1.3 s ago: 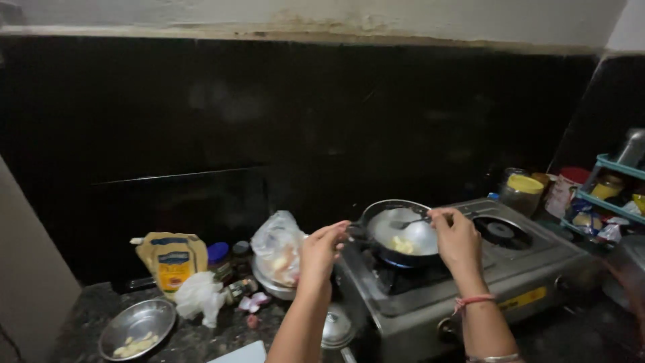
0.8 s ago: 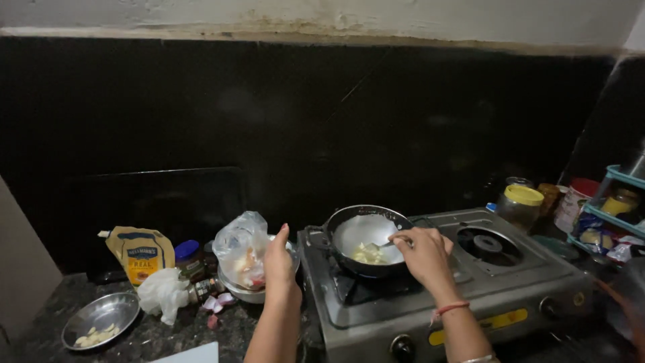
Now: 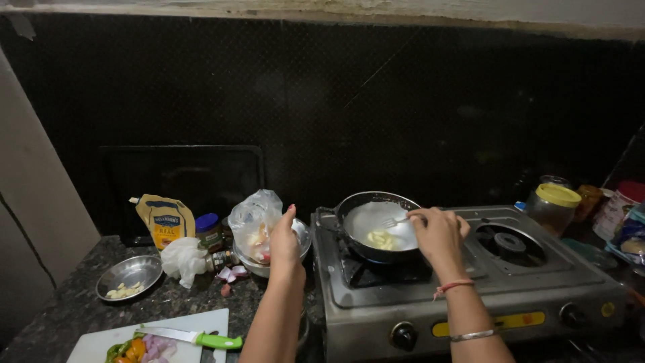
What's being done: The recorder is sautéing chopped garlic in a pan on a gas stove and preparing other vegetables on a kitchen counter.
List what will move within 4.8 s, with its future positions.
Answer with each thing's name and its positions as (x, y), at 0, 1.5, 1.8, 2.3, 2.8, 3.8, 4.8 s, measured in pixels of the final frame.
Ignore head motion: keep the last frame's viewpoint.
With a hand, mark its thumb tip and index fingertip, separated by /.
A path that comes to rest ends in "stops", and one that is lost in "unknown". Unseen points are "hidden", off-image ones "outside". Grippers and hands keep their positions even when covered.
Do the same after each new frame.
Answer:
metal fork: (402, 220) (392, 229) (393, 231) (403, 229) (392, 233) (381, 230) (385, 227)
left hand: (290, 208)/(297, 210) (291, 211)/(289, 220) (292, 213)/(292, 219) (294, 213)/(299, 215) (295, 216)/(304, 221) (295, 218)/(300, 222) (297, 200)/(288, 182)
right hand: (414, 217)/(410, 217) (399, 224)/(395, 225) (403, 226)/(399, 225) (410, 226)/(406, 226) (402, 228)/(399, 228) (394, 226)/(389, 224) (398, 222)/(397, 220)

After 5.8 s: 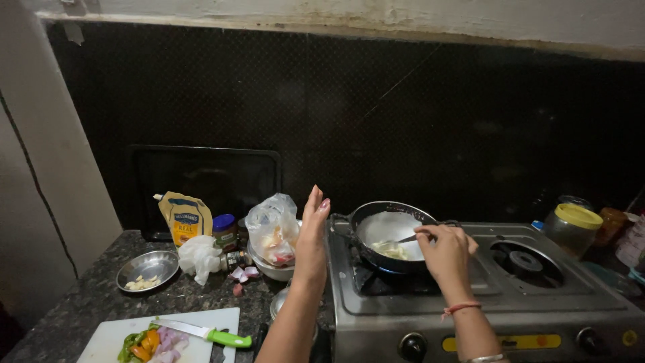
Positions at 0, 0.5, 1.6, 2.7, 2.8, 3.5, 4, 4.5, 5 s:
metal fork: (408, 239) (400, 235) (424, 247) (414, 235) (409, 240) (430, 232) (418, 245) (407, 251) (403, 244)
left hand: (322, 207)/(315, 189) (321, 208)/(315, 190) (319, 214)/(312, 197) (317, 214)/(313, 196) (317, 215)/(312, 197) (312, 217)/(308, 200) stops
right hand: (419, 235)/(416, 234) (420, 233)/(415, 231) (435, 246)/(432, 245) (425, 239)/(422, 235) (418, 244)/(415, 240) (443, 235)/(440, 232) (427, 244)/(424, 242) (422, 249)/(419, 249) (417, 244)/(414, 243)

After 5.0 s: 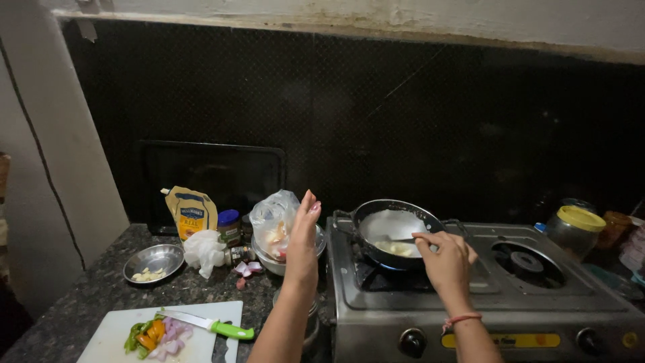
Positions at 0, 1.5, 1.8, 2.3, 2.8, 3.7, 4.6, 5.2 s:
metal fork: (404, 240) (428, 239) (428, 238) (433, 233) (428, 243) (419, 248) (418, 246) (415, 236)
left hand: (312, 209)/(308, 195) (319, 214)/(317, 201) (336, 224)/(349, 218) (415, 313)/(405, 317) (419, 317)/(407, 315) (426, 345)/(418, 360) (421, 338)/(406, 354) (350, 210)/(352, 207)
right hand: (418, 240)/(415, 238) (436, 243)/(436, 240) (444, 244)/(441, 239) (453, 236)/(452, 230) (448, 241)/(445, 235) (440, 246)/(437, 240) (440, 245)/(438, 239) (436, 232)/(434, 229)

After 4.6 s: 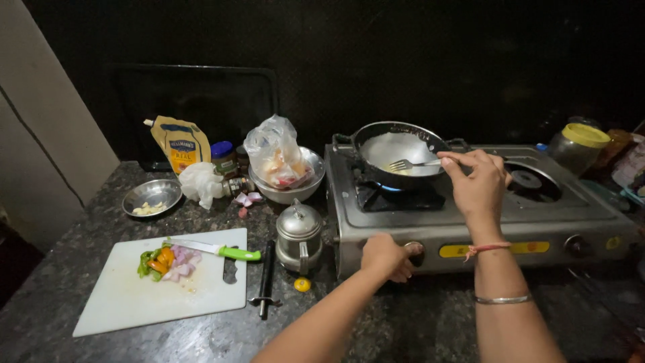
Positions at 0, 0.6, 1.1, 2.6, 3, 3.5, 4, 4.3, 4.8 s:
metal fork: (419, 164) (417, 155) (415, 161) (400, 158) (417, 157) (430, 150) (427, 153) (417, 158) (440, 160)
left hand: (417, 248)/(403, 262) (351, 128)/(352, 126) (332, 109)/(333, 104) (328, 109)/(329, 106) (328, 111)/(329, 109) (328, 115)/(330, 112) stops
right hand: (442, 161)/(439, 155) (438, 150)/(435, 147) (428, 149)/(432, 151) (420, 147)/(420, 149) (432, 146)/(431, 147) (444, 145)/(443, 147) (445, 145)/(444, 147) (436, 147)/(435, 151) (455, 143)/(454, 149)

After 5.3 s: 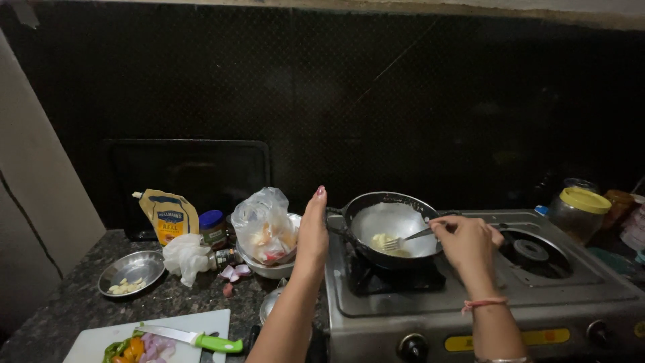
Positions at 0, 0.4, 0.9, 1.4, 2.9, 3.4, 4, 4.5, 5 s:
metal fork: (413, 236) (406, 231) (433, 230) (419, 238) (425, 227) (408, 229) (406, 230) (415, 223) (404, 229)
right hand: (433, 221)/(433, 224) (423, 225)/(426, 226) (450, 220)/(449, 222) (439, 226)/(439, 229) (453, 217)/(450, 219) (425, 221)/(424, 223) (417, 229)/(415, 226) (431, 220)/(431, 218) (424, 219)/(423, 220)

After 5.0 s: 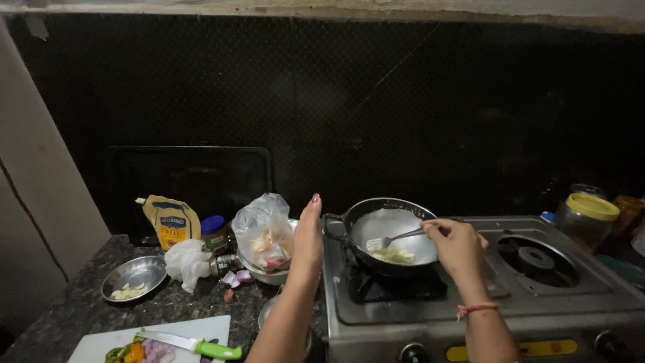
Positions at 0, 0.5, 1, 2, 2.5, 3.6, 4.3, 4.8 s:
metal fork: (406, 235) (427, 241) (421, 235) (411, 240) (407, 233) (412, 233) (416, 240) (420, 233)
right hand: (427, 225)/(425, 226) (449, 224)/(448, 229) (442, 224)/(442, 226) (432, 229)/(431, 230) (417, 227)/(418, 226) (432, 222)/(433, 223) (436, 224)/(437, 227) (441, 222)/(439, 223)

